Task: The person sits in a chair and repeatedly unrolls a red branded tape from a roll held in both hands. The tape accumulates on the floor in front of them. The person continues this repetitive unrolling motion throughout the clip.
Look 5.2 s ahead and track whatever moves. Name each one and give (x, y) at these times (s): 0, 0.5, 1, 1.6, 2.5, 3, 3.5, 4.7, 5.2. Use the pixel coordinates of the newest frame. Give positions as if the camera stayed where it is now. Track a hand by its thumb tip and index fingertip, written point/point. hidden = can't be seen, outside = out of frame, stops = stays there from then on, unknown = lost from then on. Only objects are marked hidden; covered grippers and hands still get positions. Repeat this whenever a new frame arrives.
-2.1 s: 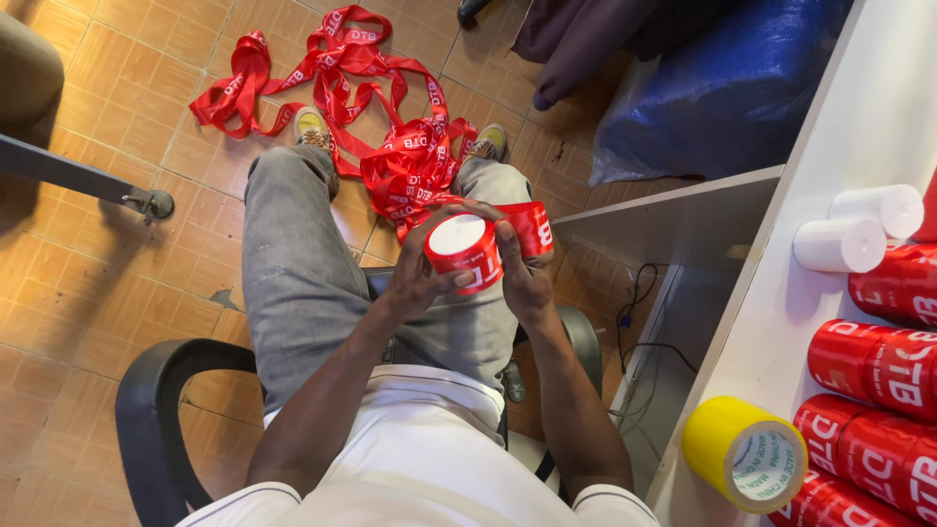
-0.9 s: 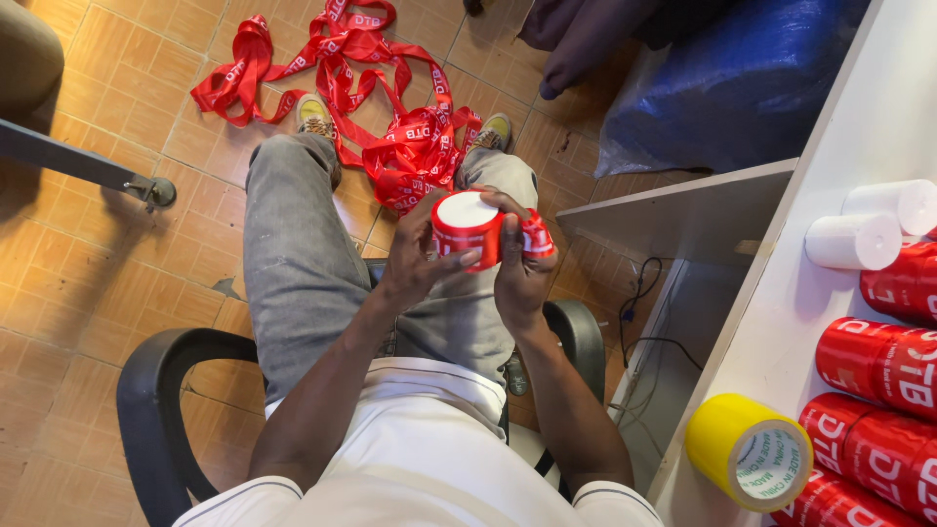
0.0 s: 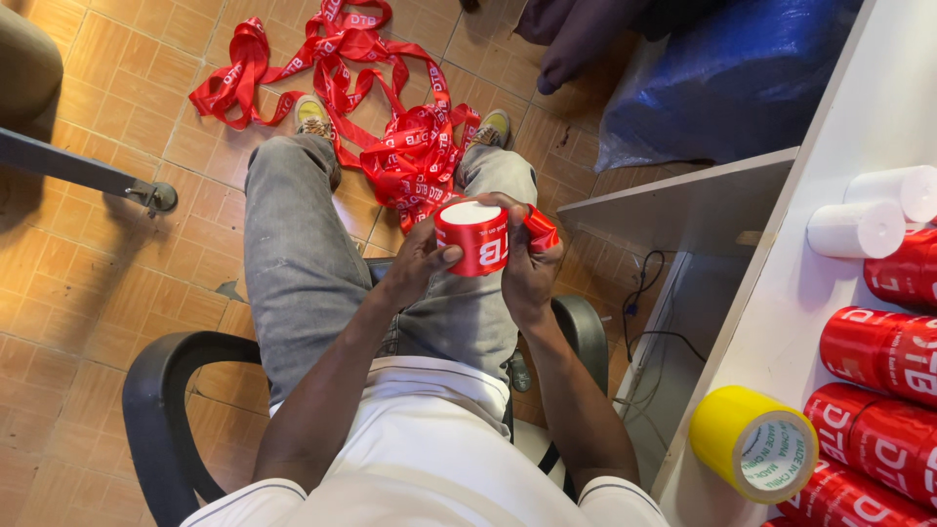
red branded ribbon roll with white core: (471, 237) (471, 235) (452, 235) (449, 242) (446, 243) (476, 227) (461, 248) (476, 240) (479, 228)
left hand: (463, 249)/(483, 222) (490, 277)/(481, 211) (478, 270)/(447, 211) (463, 282)/(430, 215) (479, 280)/(446, 205) (492, 269)/(476, 203) (470, 288)/(466, 205) (475, 279)/(475, 209) (498, 271)/(478, 203)
right hand: (515, 211)/(482, 198) (509, 230)/(484, 205) (498, 251)/(469, 202) (450, 267)/(464, 223) (484, 236)/(467, 204) (515, 217)/(495, 195) (506, 222)/(483, 205) (512, 215)/(492, 203) (513, 229)/(500, 203)

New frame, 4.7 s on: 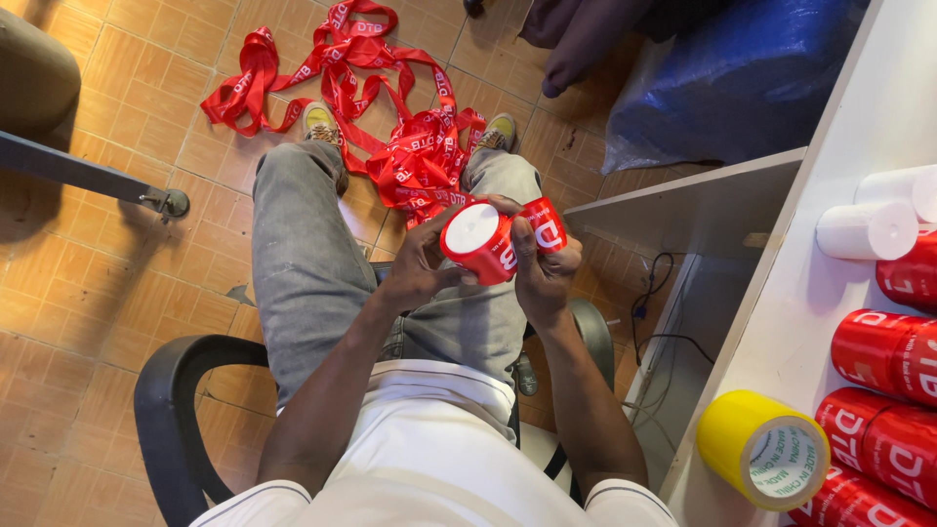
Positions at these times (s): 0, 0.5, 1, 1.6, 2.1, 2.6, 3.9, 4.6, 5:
red branded ribbon roll with white core: (479, 243) (481, 232) (460, 257) (457, 257) (465, 232) (479, 237) (472, 258) (481, 249) (487, 238)
left hand: (478, 282)/(478, 212) (501, 274)/(481, 207) (468, 306)/(471, 223) (472, 305)/(479, 214) (484, 266)/(473, 210) (480, 274)/(478, 220) (480, 302)/(496, 233) (486, 292)/(487, 226) (488, 252)/(488, 233)
right hand: (513, 218)/(494, 206) (514, 232)/(501, 206) (489, 235)/(476, 246) (491, 220)/(456, 210) (496, 233)/(478, 197) (517, 223)/(491, 202) (493, 221)/(469, 208) (515, 214)/(486, 203) (534, 218)/(507, 200)

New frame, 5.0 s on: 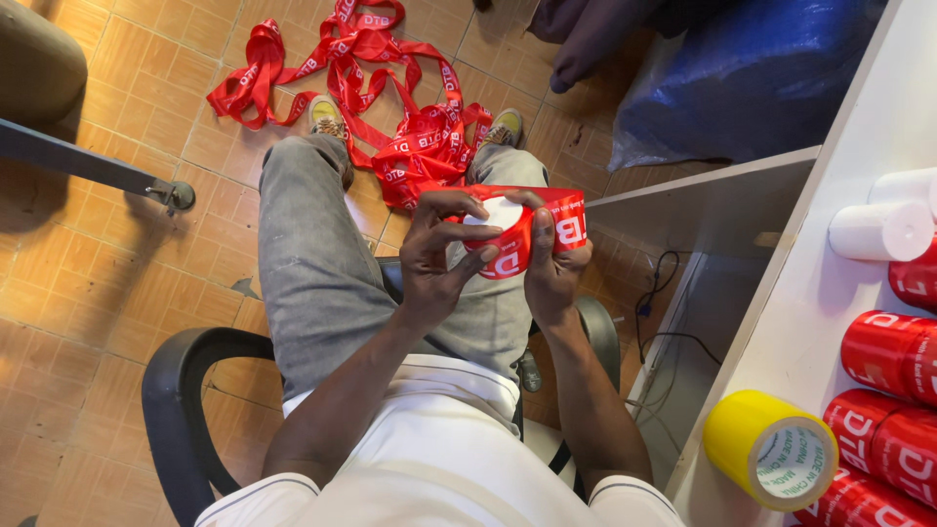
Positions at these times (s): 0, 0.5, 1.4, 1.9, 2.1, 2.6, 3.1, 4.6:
red branded ribbon roll with white core: (495, 234) (495, 236) (481, 244) (481, 245) (480, 257) (482, 234) (492, 230) (480, 258)
left hand: (497, 249)/(496, 229) (485, 246)/(484, 236) (486, 295)/(489, 212) (488, 288)/(485, 217) (483, 301)/(488, 225) (497, 275)/(491, 218) (516, 270)/(509, 209) (474, 304)/(492, 231)
right hand: (542, 215)/(515, 196) (538, 218)/(508, 201) (520, 218)/(496, 200) (512, 227)/(490, 211) (504, 217)/(475, 202) (514, 223)/(490, 206) (527, 225)/(508, 203) (517, 223)/(477, 217)

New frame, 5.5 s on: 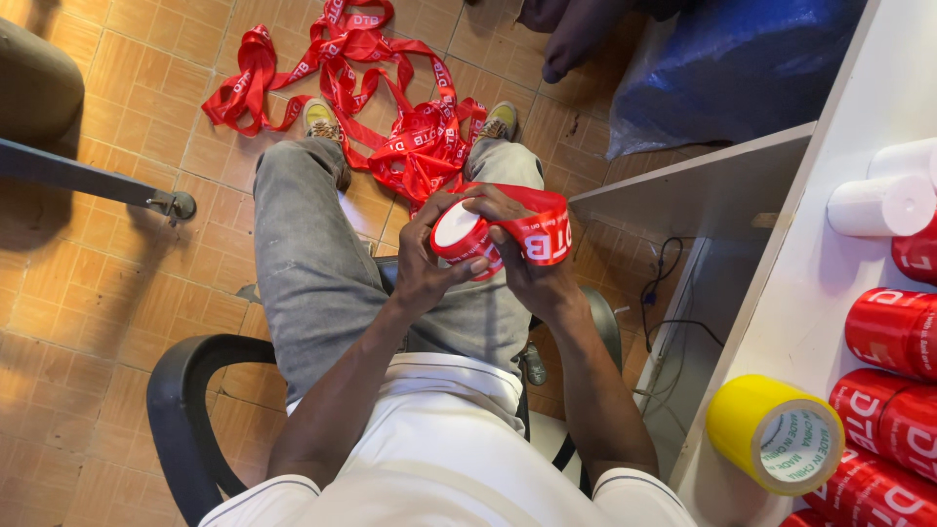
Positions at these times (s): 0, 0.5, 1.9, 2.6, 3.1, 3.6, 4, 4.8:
left hand: (492, 265)/(474, 203) (486, 270)/(474, 196) (473, 291)/(488, 203) (472, 281)/(485, 210) (470, 288)/(485, 224) (480, 269)/(480, 218) (467, 269)/(482, 206) (482, 265)/(482, 212)
right hand: (484, 224)/(467, 197) (488, 216)/(470, 193) (490, 223)/(467, 207) (499, 216)/(465, 194) (492, 218)/(460, 199) (491, 225)/(466, 206) (502, 217)/(471, 205) (492, 221)/(469, 205)

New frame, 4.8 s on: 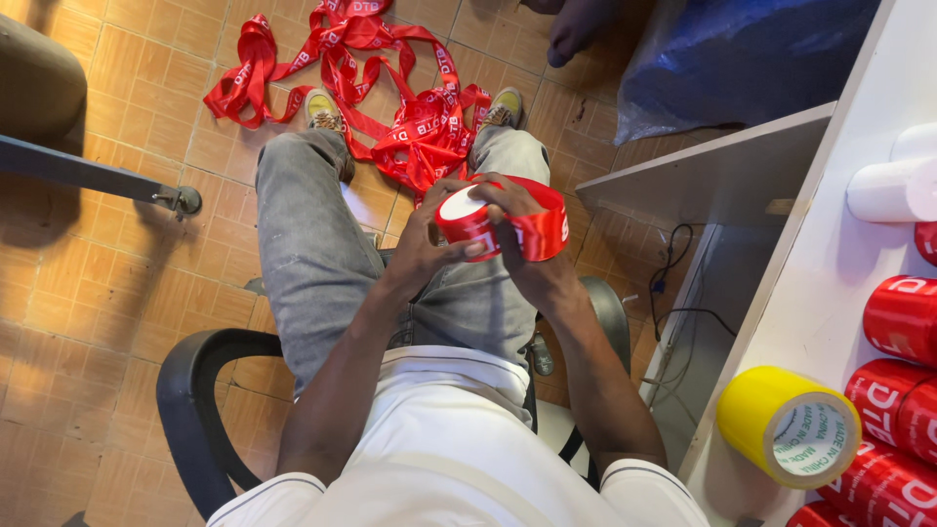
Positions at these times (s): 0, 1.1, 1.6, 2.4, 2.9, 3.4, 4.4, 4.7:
red branded ribbon roll with white core: (470, 221) (467, 246) (466, 239) (467, 230) (455, 227) (469, 214) (471, 229) (469, 223)
left hand: (486, 255)/(485, 200) (461, 287)/(487, 212) (480, 281)/(485, 206) (492, 264)/(484, 203) (475, 255)/(469, 189) (486, 245)/(482, 192) (482, 264)/(494, 212) (485, 249)/(485, 206)
right hand: (496, 210)/(472, 193) (501, 214)/(457, 214) (488, 217)/(449, 208) (495, 218)/(463, 205) (484, 217)/(450, 195) (487, 216)/(466, 187) stops

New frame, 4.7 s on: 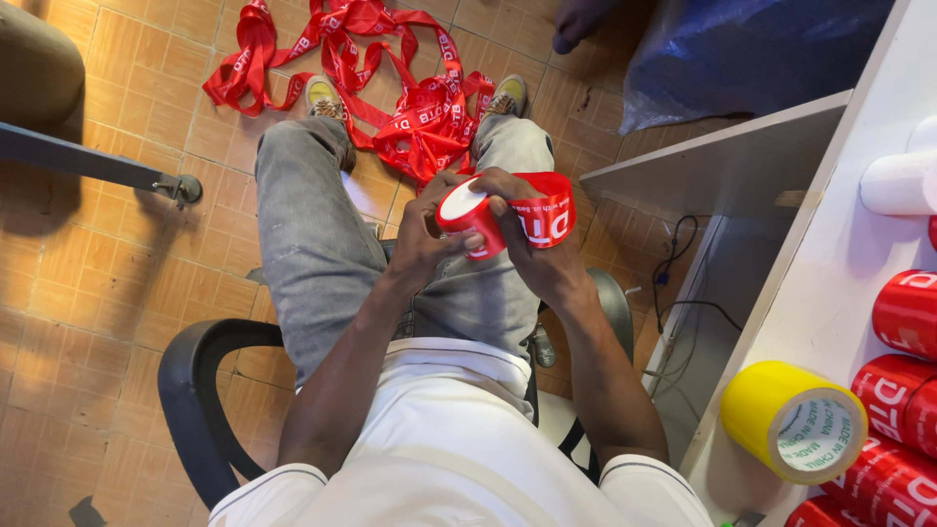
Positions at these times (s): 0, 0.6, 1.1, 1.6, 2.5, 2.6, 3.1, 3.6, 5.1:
left hand: (486, 243)/(486, 200) (495, 257)/(492, 195) (490, 245)/(479, 184) (492, 248)/(483, 182) (457, 267)/(492, 207) (474, 260)/(491, 194) (491, 240)/(482, 185) (487, 233)/(471, 186) (484, 239)/(484, 191)
right hand: (490, 199)/(471, 184) (504, 191)/(477, 180) (487, 225)/(465, 190) (493, 197)/(464, 185) (512, 196)/(475, 191) (514, 196)/(482, 186) (507, 202)/(473, 186) (497, 210)/(466, 190) (493, 205)/(472, 183)

